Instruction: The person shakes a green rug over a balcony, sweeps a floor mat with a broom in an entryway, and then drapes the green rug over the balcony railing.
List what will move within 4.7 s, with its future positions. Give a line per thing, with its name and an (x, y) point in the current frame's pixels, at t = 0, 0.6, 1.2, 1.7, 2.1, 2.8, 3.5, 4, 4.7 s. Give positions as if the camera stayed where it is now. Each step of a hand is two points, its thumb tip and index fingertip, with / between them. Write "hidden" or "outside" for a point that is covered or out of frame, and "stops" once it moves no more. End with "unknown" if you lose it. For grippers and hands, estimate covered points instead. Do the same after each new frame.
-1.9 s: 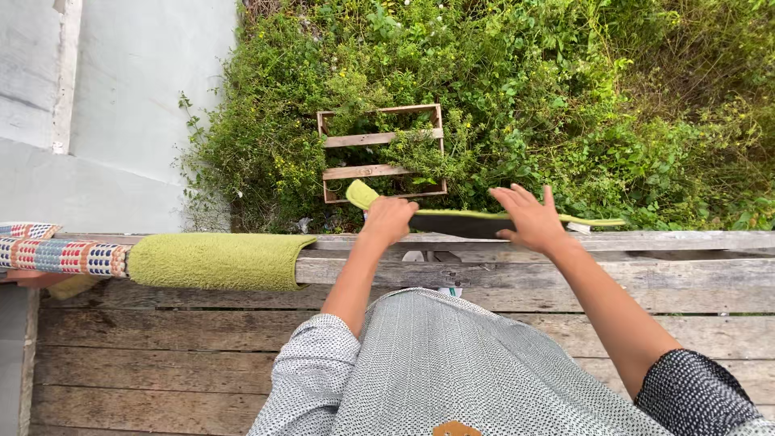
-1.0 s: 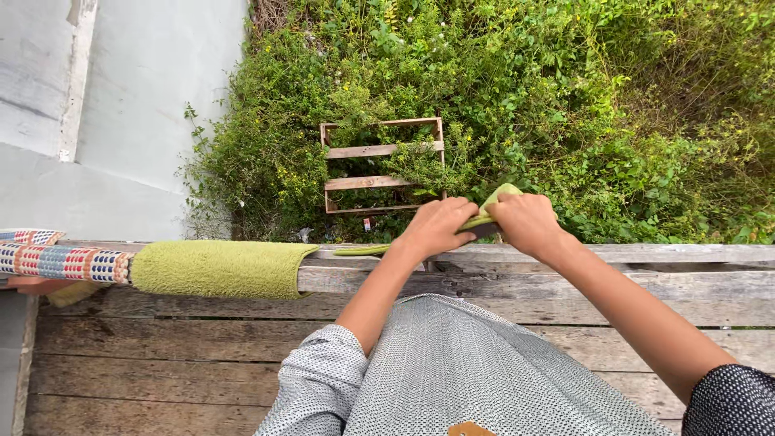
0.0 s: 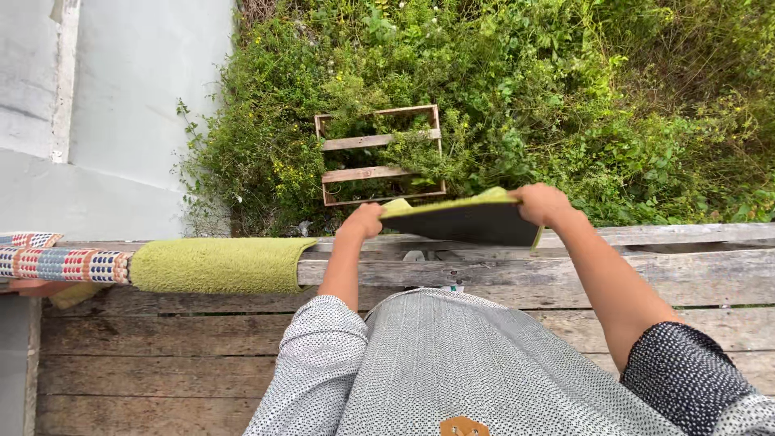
green shaggy rug: (460, 218) (445, 215) (435, 241) outside outside outside hidden hidden hidden
left hand: (374, 224)/(385, 213) (390, 255)/(396, 249) (336, 231)/(351, 197) (314, 417)/(327, 390) outside/(332, 423) (154, 410)/(152, 409) outside outside outside
right hand: (525, 209)/(509, 197) (538, 253)/(521, 243) (531, 204)/(511, 186) (487, 430)/(461, 405) outside outside outside outside outside

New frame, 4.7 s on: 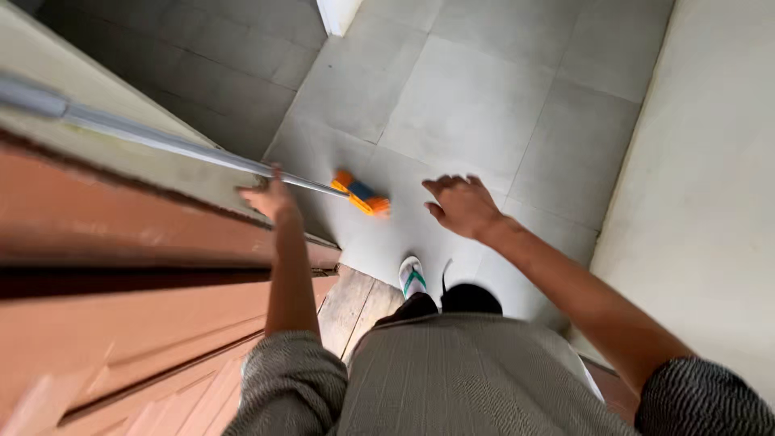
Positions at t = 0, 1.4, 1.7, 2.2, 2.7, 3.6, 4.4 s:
orange broom with silver handle: (260, 171) (442, 55) (391, 67) outside (416, 48) (424, 54) (447, 47)
left hand: (279, 165)/(238, 183) outside outside outside outside outside outside
right hand: (432, 209)/(430, 188) outside outside outside outside outside outside

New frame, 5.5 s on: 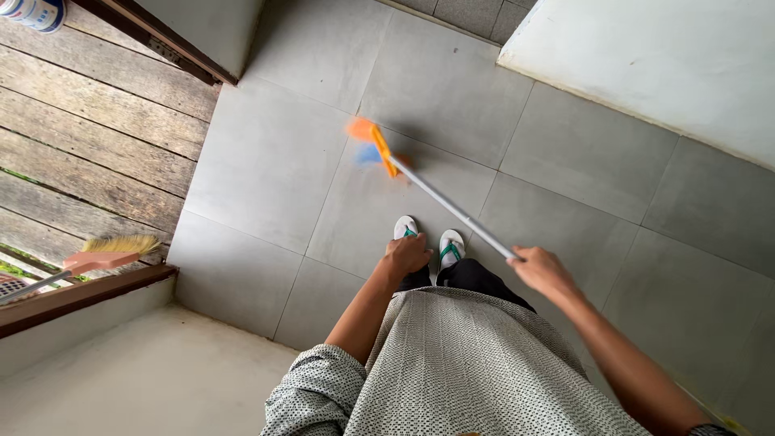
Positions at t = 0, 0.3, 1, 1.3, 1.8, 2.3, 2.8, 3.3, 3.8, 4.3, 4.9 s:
orange broom with silver handle: (460, 214) (560, 167) (487, 211) (625, 135) (566, 164) (581, 32) (449, 97) outside (354, 44) outside outside
left hand: (432, 252)/(420, 245) (427, 249)/(416, 240) (451, 235)/(438, 230) (495, 212)/(480, 205) (554, 203)/(535, 199) (526, 170)/(504, 160) (445, 112)/(428, 111) (414, 100)/(401, 103) (393, 77)/(377, 73) (355, 20)/(345, 32) (330, 7)/(322, 21)
right hand: (512, 262)/(517, 252) (607, 227)/(612, 216) (542, 254)/(544, 242) (679, 185)/(684, 172) (627, 188)/(621, 179) (660, 67)/(661, 57) (504, 94)/(502, 86) outside (420, 22)/(418, 24) outside outside

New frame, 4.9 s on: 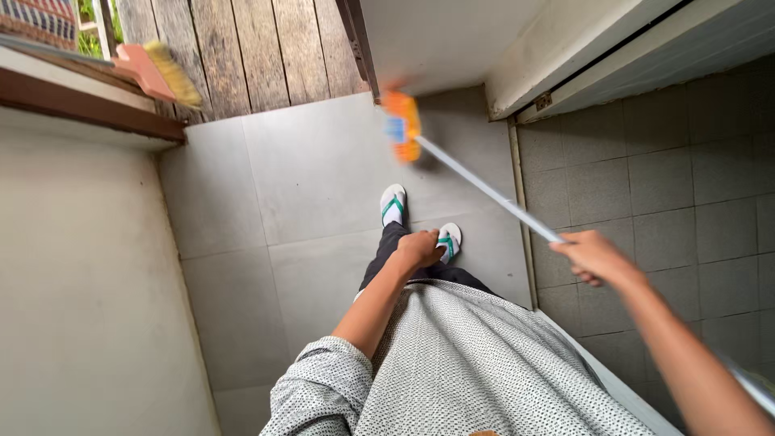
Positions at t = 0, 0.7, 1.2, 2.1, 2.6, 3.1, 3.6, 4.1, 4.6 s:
orange broom with silver handle: (496, 196) (438, 193) (524, 173) (367, 190) (388, 367) (351, 229) (371, 380) (331, 327) outside
left hand: (445, 249)/(435, 238) (403, 203)/(395, 195) (395, 199)/(387, 190) (387, 291)/(385, 294) (425, 333)/(409, 350) (419, 308)/(403, 315) (415, 317)/(402, 329) (399, 400)/(399, 396) outside/(368, 431)
right hand: (558, 247)/(556, 237) (468, 220)/(467, 211) (539, 205)/(547, 201) (437, 187)/(453, 180) (409, 334)/(403, 335) (396, 197)/(393, 188) (390, 346)/(383, 344) (370, 302)/(374, 291) (365, 426)/(356, 414)

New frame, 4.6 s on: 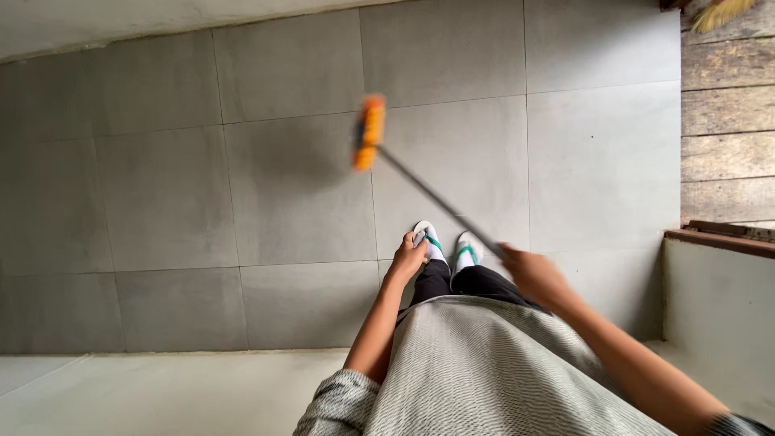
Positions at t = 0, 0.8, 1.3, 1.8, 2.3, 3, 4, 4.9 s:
orange broom with silver handle: (436, 199) (599, 132) outside outside (590, 47) (541, 43) (688, 32) (769, 22)
left hand: (426, 241)/(414, 232) (450, 151)/(451, 155) (424, 73)/(429, 79) (431, 39)/(433, 52) outside outside outside outside
right hand: (501, 262)/(498, 246) (635, 193)/(642, 190) (469, 42)/(467, 42) (560, 14)/(558, 25) (577, 105)/(575, 120) (541, 87)/(545, 101) (691, 62)/(686, 79) (751, 50)/(738, 69)

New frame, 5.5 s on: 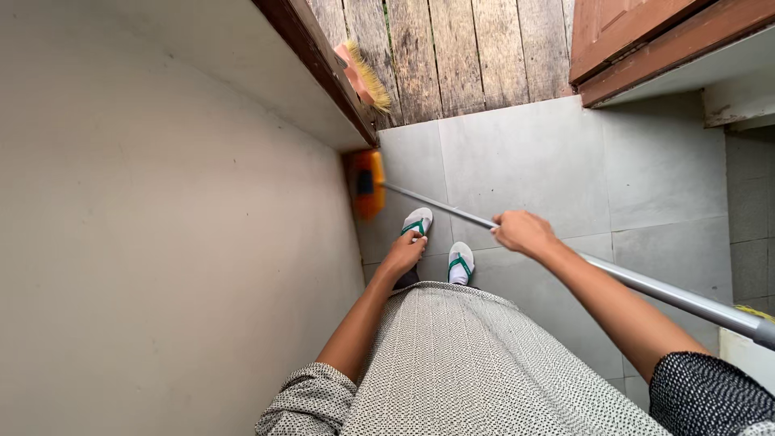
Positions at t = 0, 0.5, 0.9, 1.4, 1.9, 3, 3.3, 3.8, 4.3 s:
orange broom with silver handle: (482, 223) (479, 219) (519, 167) (533, 274) outside (546, 287) (539, 368) (490, 179) (631, 332)
left hand: (424, 237)/(422, 237) (422, 227)/(419, 226) (425, 223)/(422, 222) (466, 262)/(459, 251) (457, 316)/(451, 304) (457, 224)/(457, 217) (455, 220)/(454, 212) (444, 192)/(440, 186) (521, 229)/(515, 221)
right hand: (495, 230)/(496, 224) (490, 226)/(490, 218) (533, 187)/(537, 188) (531, 361)/(523, 371) outside (498, 350)/(501, 360) (494, 414)/(486, 427) (484, 204)/(476, 215) (592, 389)/(574, 394)

